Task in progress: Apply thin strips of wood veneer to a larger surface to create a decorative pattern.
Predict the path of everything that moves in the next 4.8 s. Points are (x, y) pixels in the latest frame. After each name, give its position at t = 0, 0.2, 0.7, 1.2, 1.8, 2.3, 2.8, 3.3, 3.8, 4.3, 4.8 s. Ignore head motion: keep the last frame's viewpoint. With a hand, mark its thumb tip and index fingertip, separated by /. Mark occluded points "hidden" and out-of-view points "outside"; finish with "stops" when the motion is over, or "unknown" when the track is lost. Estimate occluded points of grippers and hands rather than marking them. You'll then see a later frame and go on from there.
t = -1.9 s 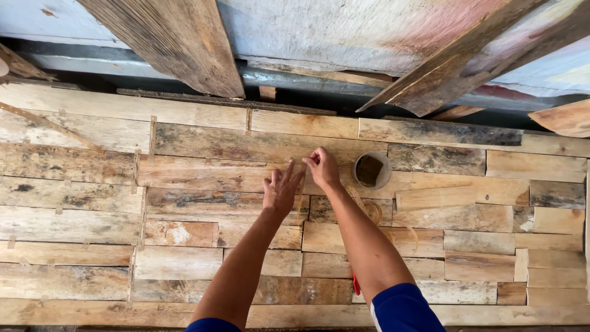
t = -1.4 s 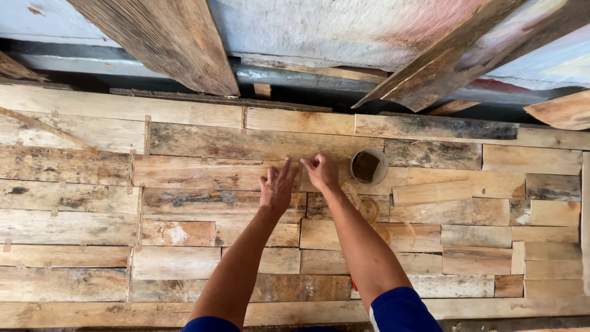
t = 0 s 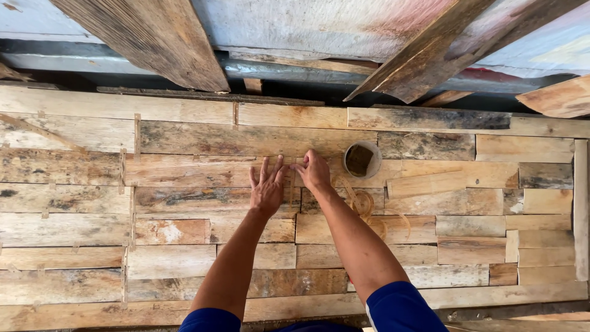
right hand: (292, 166)/(307, 162) (293, 165)/(306, 162) (294, 167)/(305, 162) (290, 173)/(303, 162) (289, 180)/(303, 164) (292, 164)/(305, 163) (288, 159)/(305, 163) (290, 157)/(305, 165) (291, 153)/(304, 165) (290, 173)/(304, 164) (289, 185)/(302, 166)

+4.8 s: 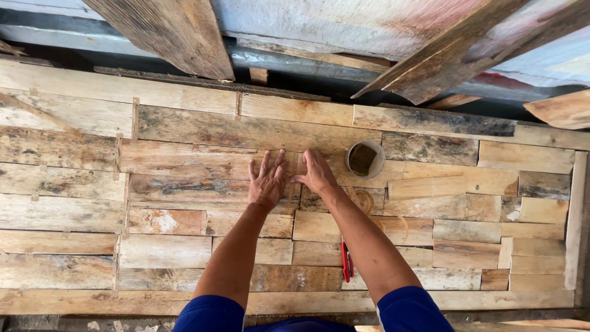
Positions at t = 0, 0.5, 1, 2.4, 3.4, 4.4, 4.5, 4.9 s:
left hand: (282, 176)/(286, 161) (283, 176)/(285, 160) (285, 176)/(286, 159) (283, 173)/(288, 157) (284, 173)/(287, 157) (288, 177)/(286, 158) (287, 178)/(286, 158) (293, 201)/(284, 206)
right hand: (291, 181)/(306, 162) (289, 184)/(304, 160) (290, 189)/(303, 156) (294, 168)/(308, 157) (294, 155)/(310, 157) (290, 188)/(304, 170) stops

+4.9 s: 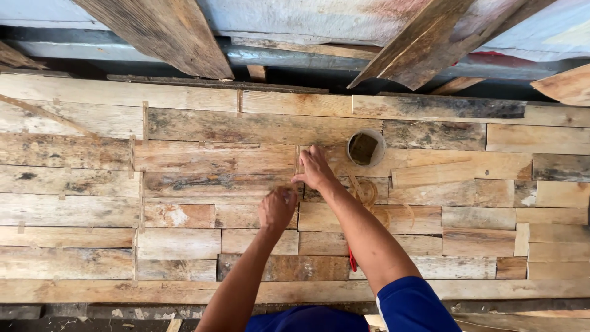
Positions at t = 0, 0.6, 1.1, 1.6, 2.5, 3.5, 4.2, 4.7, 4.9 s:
red utility knife: (352, 259) (352, 259) (352, 259) (352, 259) (359, 248) (336, 236) (331, 233) (334, 236) (339, 231)
short thin tan veneer strip: (296, 187) (296, 188) (295, 188) (299, 200) (307, 223) (309, 225) (308, 226) (308, 225) (310, 221)
left hand: (295, 192)/(287, 198) (300, 195)/(297, 199) (302, 194)/(296, 199) (319, 213)/(313, 216) (315, 238)/(307, 229) (308, 240)/(304, 226) (304, 243)/(302, 227) (308, 241)/(301, 227) (308, 236)/(300, 223)
right hand: (290, 182)/(304, 164) (290, 183)/(302, 161) (289, 183)/(303, 157) (291, 186)/(303, 161) (351, 238)/(362, 230) (336, 243)/(335, 230) (337, 238)/(331, 223) (335, 244)/(332, 227) (338, 239)/(340, 220)

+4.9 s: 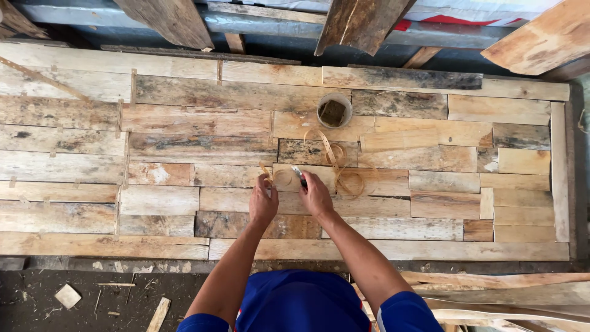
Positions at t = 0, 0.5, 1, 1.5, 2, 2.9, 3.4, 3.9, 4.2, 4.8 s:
red utility knife: (302, 182) (307, 171) (305, 171) (305, 171) (306, 171) (311, 171) stops
short thin tan veneer strip: (276, 172) (288, 166) (290, 167) (290, 168) stops
left hand: (274, 187)/(267, 175) (286, 187)/(287, 167) (287, 185)/(287, 165) stops
right hand: (301, 189)/(303, 171) (306, 177)/(310, 159) (305, 177)/(308, 159) (305, 177)/(308, 160) (306, 178)/(310, 161) (310, 177)/(314, 162) stops

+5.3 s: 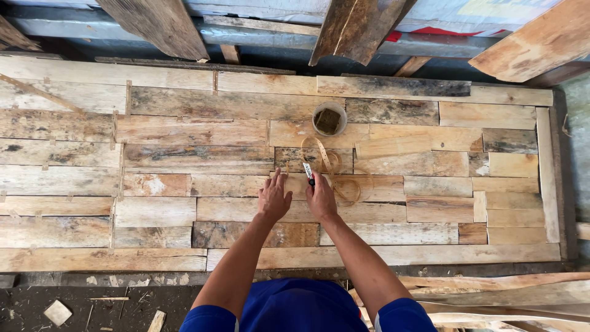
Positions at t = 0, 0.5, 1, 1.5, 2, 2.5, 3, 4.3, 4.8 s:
red utility knife: (311, 180) (366, 181) (382, 186) stops
short thin tan veneer strip: (290, 179) (292, 183) (315, 183) (328, 181) (319, 179) (314, 177) (325, 147) (324, 123) (317, 135)
left hand: (291, 194)/(285, 175) (294, 187)/(289, 182) (313, 184)/(311, 177) (325, 184)/(326, 176) (319, 180)/(319, 174) (313, 170)/(300, 162) (319, 151)/(320, 154) (324, 126)/(323, 132) (311, 151)/(312, 154)
right hand: (309, 186)/(313, 170) (364, 180)/(375, 172) (381, 187)/(393, 178) (334, 177)/(333, 175) (321, 177)/(322, 175) (317, 168)/(320, 168) (333, 134)/(355, 119) (329, 114)/(349, 110) (327, 116)/(351, 109)

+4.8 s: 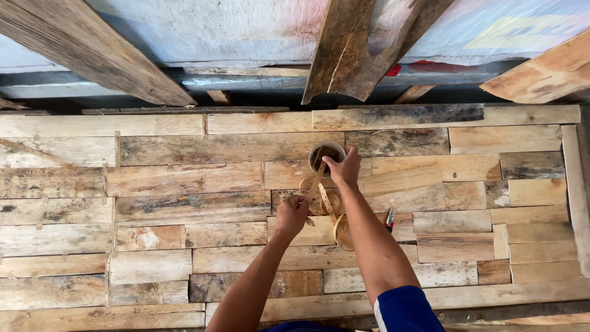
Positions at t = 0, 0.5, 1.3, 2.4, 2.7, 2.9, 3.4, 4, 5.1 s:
short thin tan veneer strip: (313, 180) (310, 188) (282, 209) (268, 209) stops
left hand: (307, 200)/(308, 202) (302, 204)/(303, 208) (276, 235)/(277, 233) (268, 232)/(271, 236) (269, 232)/(271, 236) (268, 233)/(270, 236) (268, 233)/(264, 233) (257, 223)/(255, 223) (257, 213)/(262, 199)
right hand: (323, 157)/(349, 148) (325, 162)/(328, 162) (288, 181)/(287, 174) (267, 181)/(269, 181) (266, 182)/(269, 181) (266, 182)/(268, 181) (265, 184)/(268, 182) (267, 184)/(272, 177) (266, 182)/(275, 178)

